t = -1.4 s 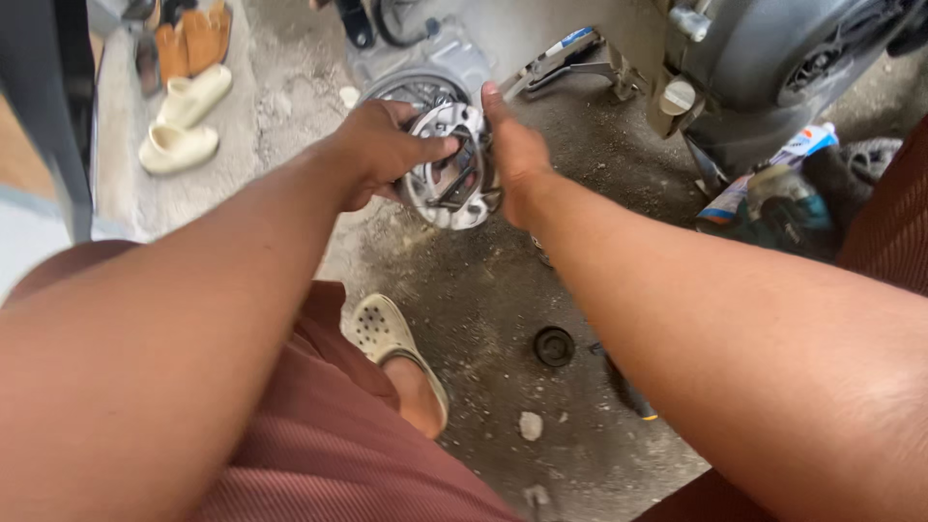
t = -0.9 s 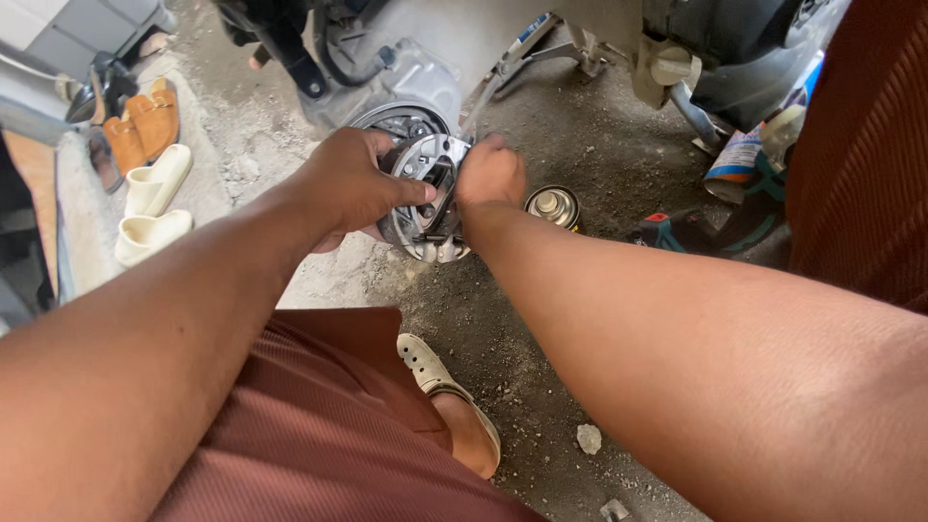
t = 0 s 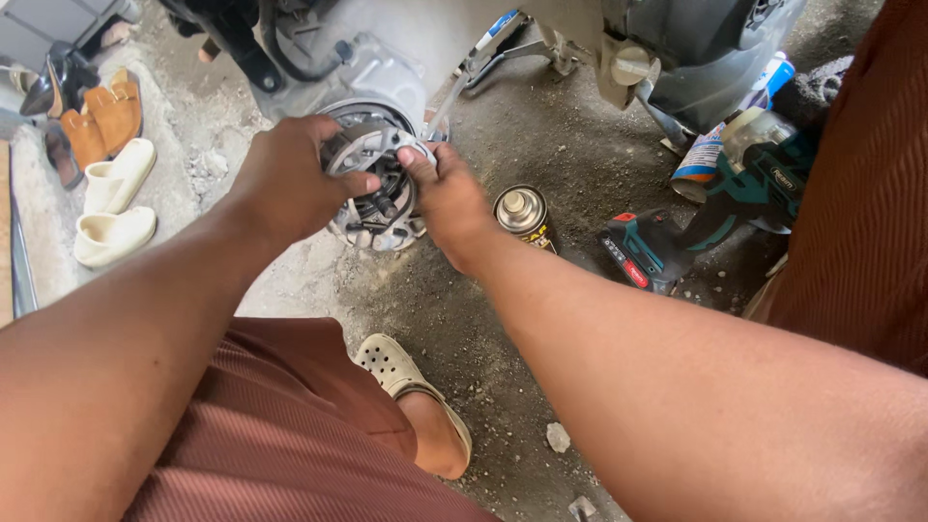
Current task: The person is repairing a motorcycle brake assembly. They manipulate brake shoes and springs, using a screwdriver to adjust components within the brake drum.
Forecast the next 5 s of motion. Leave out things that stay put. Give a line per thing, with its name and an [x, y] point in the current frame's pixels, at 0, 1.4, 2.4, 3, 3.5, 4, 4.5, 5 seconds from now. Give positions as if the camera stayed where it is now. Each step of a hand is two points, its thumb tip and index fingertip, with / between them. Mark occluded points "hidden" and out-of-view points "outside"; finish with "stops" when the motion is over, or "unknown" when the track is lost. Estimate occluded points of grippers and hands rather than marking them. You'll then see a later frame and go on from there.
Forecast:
silver brake shoe pair: [377, 186] [387, 188] [386, 201] [388, 210] [409, 228] [424, 220] [420, 200] [464, 289]
small brake return spring: hidden hidden hidden hidden [403, 273] [422, 276] [408, 271] [467, 356]
left hand: [374, 187]/[350, 151] [384, 188]/[358, 136] [378, 202]/[362, 157] [383, 214]/[369, 167] [396, 231]/[374, 186] [407, 226]/[390, 184] [355, 132]/[380, 145] [353, 246]/[389, 255]
right hand: [403, 148]/[400, 154] [411, 155]/[424, 171] [402, 191]/[407, 158] [405, 200]/[404, 172] [428, 207]/[410, 175] [448, 191]/[428, 164] [454, 151]/[429, 156] [487, 226]/[457, 240]

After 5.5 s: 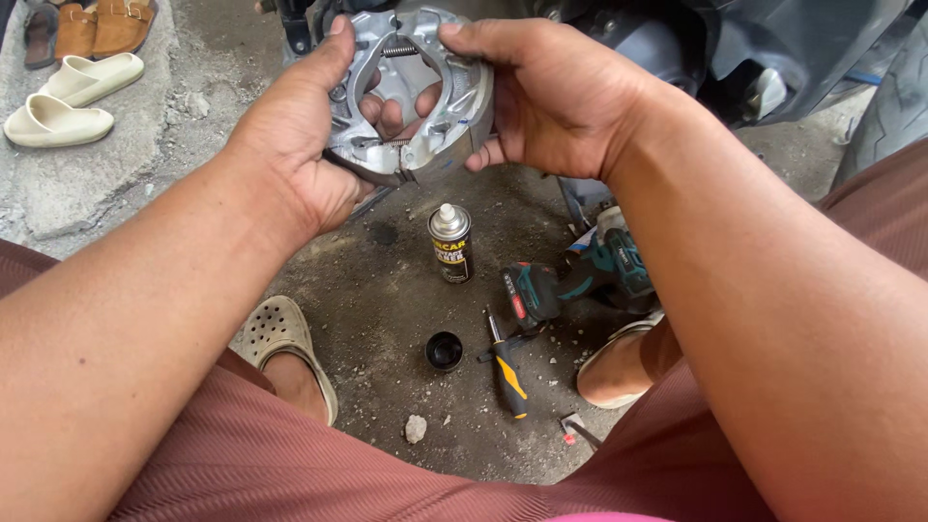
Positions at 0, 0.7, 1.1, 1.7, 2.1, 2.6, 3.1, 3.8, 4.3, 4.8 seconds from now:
silver brake shoe pair: [406, 94] [446, 119] [472, 89] [451, 97] [440, 138] [444, 177] [452, 181] [454, 164] [454, 162] [443, 142]
small brake return spring: hidden hidden hidden hidden hidden [396, 178] [417, 147] [453, 95] [448, 126] [432, 122]
left hand: [340, 23]/[369, 48] [475, 142]/[463, 76] [453, 111]/[462, 52] [436, 114]/[465, 65] [417, 89]/[455, 106] [376, 115]/[433, 129] [386, 112]/[434, 126] [377, 80]/[419, 119] [377, 70]/[421, 106] [355, 72]/[424, 83]
right hand: [446, 23]/[413, 57] [493, 11]/[463, 56] [472, 99]/[471, 92] [447, 122]/[438, 115] [437, 148]/[442, 145] [450, 134]/[449, 85] [428, 194]/[437, 172] [460, 58]/[470, 81] [454, 95]/[455, 110] [412, 153]/[424, 131]

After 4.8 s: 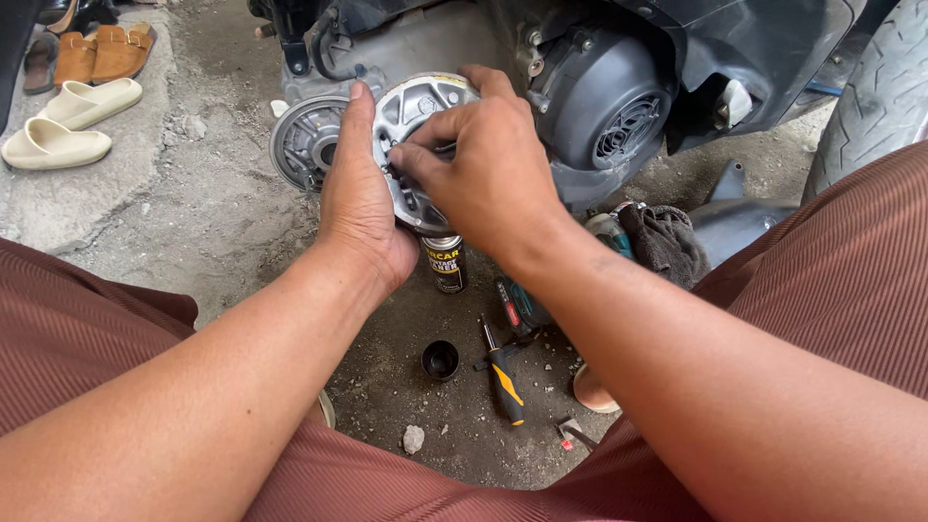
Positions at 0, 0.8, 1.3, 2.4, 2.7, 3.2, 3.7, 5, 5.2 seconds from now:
silver brake shoe pair: [432, 152] [460, 118] [467, 122] [475, 133] [474, 129] [470, 129] [465, 134] [433, 167] [423, 164]
small brake return spring: [422, 134] [399, 130] [412, 148] [418, 152] [424, 146] [415, 150] [407, 139] hidden hidden
left hand: [349, 89]/[413, 98] [356, 61]/[422, 88] [367, 76]/[454, 83] [372, 50]/[458, 87] [406, 109]/[454, 97] [417, 115]/[454, 109] [390, 97]/[442, 98] [342, 113]/[381, 141] [345, 120]/[391, 152]
right hand: [404, 162]/[415, 142] [484, 128]/[471, 131] [441, 153]/[437, 162] [446, 159]/[439, 162] [447, 156]/[439, 159] [436, 152]/[423, 150] [419, 151]/[406, 149] [405, 195]/[393, 166] [401, 186]/[399, 178]

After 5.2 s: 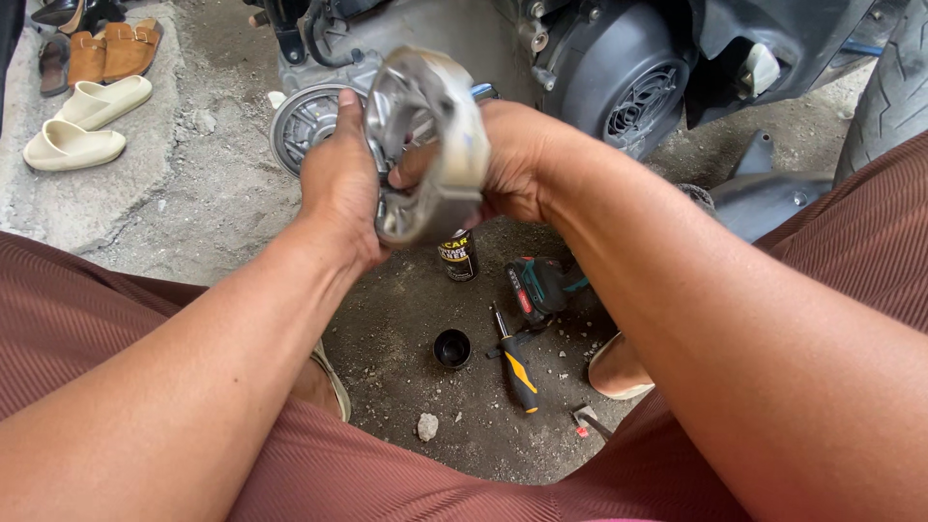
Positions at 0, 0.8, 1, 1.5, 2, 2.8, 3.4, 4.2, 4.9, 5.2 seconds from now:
silver brake shoe pair: [425, 148] [269, 116] [294, 110] [313, 128] [319, 115] [369, 158] [352, 133] [292, 114] [434, 166] [472, 217]
small brake return spring: hidden [357, 128] [355, 127] [366, 137] [354, 124] [381, 147] [401, 163] [349, 115] [420, 155] [447, 170]
left hand: [344, 106]/[393, 138] [371, 77]/[411, 90] [325, 55]/[356, 69] [324, 60]/[360, 73] [295, 53]/[351, 71] [401, 115]/[412, 123] [408, 95]/[424, 110] [304, 33]/[336, 52] [376, 79]/[406, 93] [449, 176]/[461, 186]
right hand: [402, 172]/[400, 164] [359, 158]/[379, 97] [378, 156]/[392, 156] [387, 174]/[406, 173] [378, 145]/[393, 158] [425, 210]/[417, 207] [431, 201]/[443, 192] [383, 144]/[391, 146] [451, 153]/[439, 134] [460, 181]/[460, 140]

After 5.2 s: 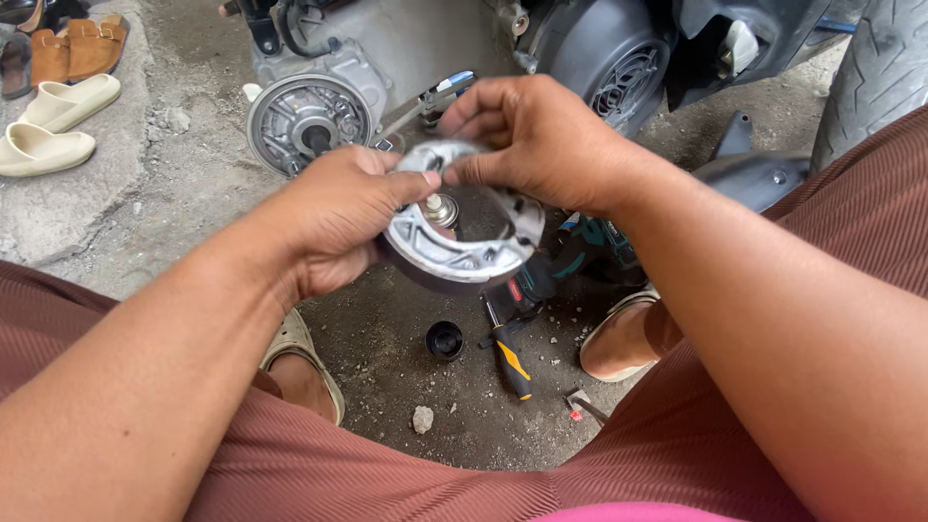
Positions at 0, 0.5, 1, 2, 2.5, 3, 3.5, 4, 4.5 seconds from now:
silver brake shoe pair: [461, 215] [473, 154] [493, 168] [387, 127] [417, 128] [431, 151] [424, 149] [434, 183] [442, 174]
small brake return spring: [434, 167] [437, 129] [402, 125] [340, 117] hidden hidden hidden hidden hidden
left hand: [436, 173]/[448, 183] [419, 126]/[426, 112] [470, 158]/[456, 114] [350, 128]/[332, 83] [397, 129]/[366, 68] [413, 145]/[393, 86] [409, 139]/[391, 90] [385, 140]/[387, 106] [408, 169]/[413, 124]
right hand: [448, 178]/[446, 135] [447, 140]/[448, 149] [465, 132]/[472, 147] [517, 282]/[531, 302] [382, 106]/[392, 120] [410, 111]/[421, 127] [411, 116]/[414, 124] [399, 151]/[407, 158] [425, 157]/[422, 161]

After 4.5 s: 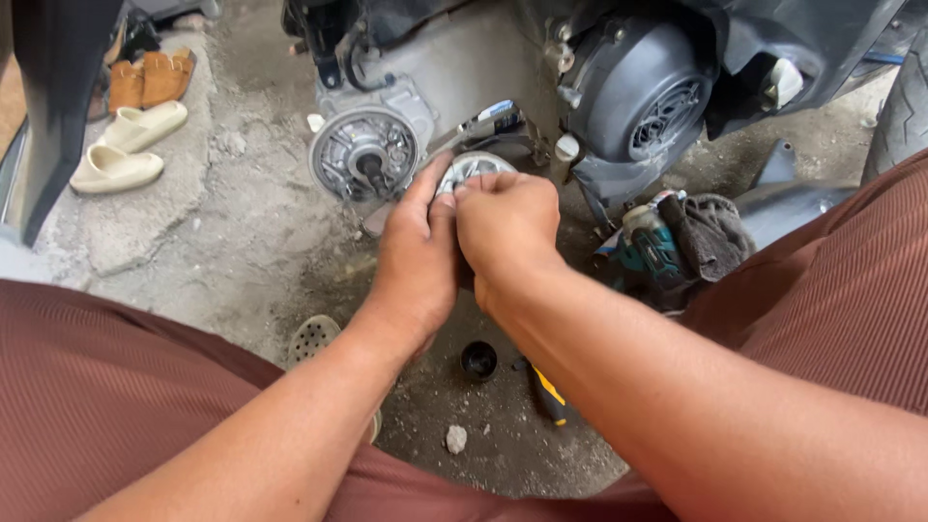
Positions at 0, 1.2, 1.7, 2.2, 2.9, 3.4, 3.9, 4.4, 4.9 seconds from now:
silver brake shoe pair: [476, 196] [464, 158] [479, 157] [495, 153] [507, 166] [505, 174] [506, 196] [513, 225] [524, 222]
small brake return spring: hidden [423, 163] [439, 159] [458, 154] [464, 162] [468, 167] [474, 174] [481, 181] [487, 189]
left hand: [445, 192]/[449, 149] [402, 152]/[404, 108] [423, 144]/[425, 102] [442, 132]/[446, 83] [455, 147]/[459, 104] [451, 160]/[458, 121] [472, 167]/[478, 135] [492, 199]/[492, 169] [486, 211]/[504, 158]
right hand: [460, 180]/[456, 184] [474, 115]/[552, 78] [465, 161]/[472, 154] [466, 155]/[471, 174] [468, 159]/[471, 169] [475, 175]/[510, 151] [479, 188]/[514, 168] [483, 197]/[499, 178] [508, 166]/[495, 137]

